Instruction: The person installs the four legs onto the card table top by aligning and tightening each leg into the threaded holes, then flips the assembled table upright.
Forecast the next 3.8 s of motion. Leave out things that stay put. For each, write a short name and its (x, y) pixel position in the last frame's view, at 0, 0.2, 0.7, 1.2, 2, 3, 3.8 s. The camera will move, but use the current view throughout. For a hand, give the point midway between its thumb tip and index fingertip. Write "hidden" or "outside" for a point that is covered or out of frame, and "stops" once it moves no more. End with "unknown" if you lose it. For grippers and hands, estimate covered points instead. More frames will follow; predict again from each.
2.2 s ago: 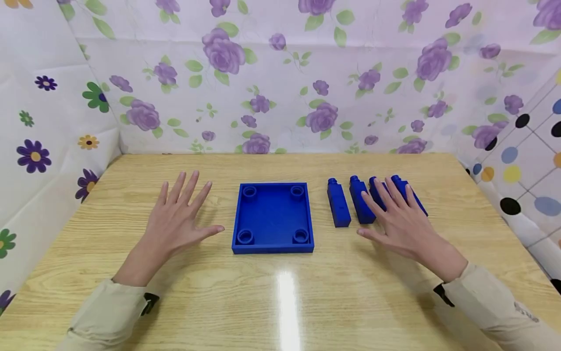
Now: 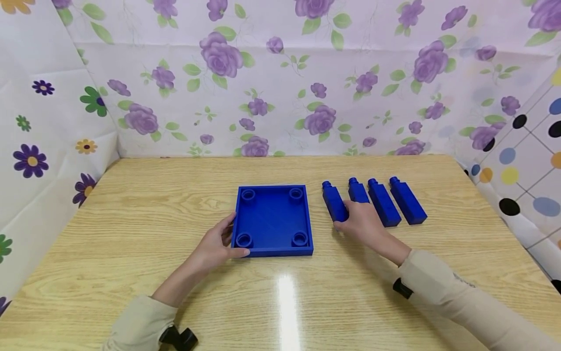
blue table leg: (335, 203) (333, 204) (329, 190) (315, 168) (285, 166) (244, 174) (246, 177)
right hand: (333, 216) (334, 218) (334, 197) (324, 169) (286, 148) (234, 157) (241, 160)

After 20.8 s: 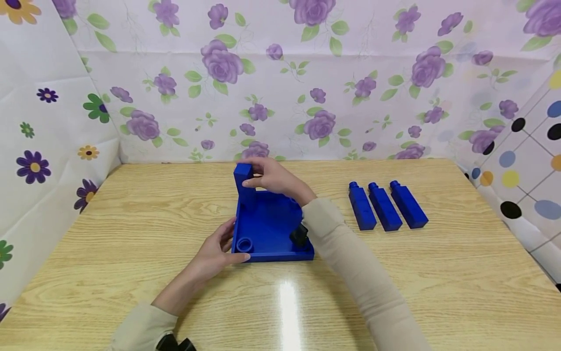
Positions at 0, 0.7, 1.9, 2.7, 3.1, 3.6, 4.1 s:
right hand: (238, 172) (238, 178) (240, 170) (239, 171) (238, 173) (242, 172) (295, 179)

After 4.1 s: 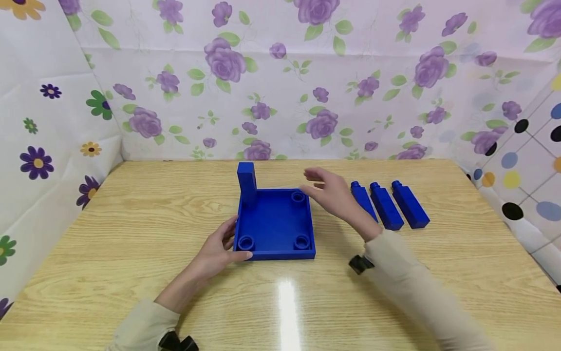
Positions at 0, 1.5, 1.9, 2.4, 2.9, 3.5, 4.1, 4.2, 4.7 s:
blue table leg: (364, 202) (360, 205) (356, 206) (348, 201) (341, 184) (318, 171) (300, 179) stops
right hand: (297, 178) (357, 212) (357, 213) (353, 199) (353, 173) (317, 154) (294, 163) stops

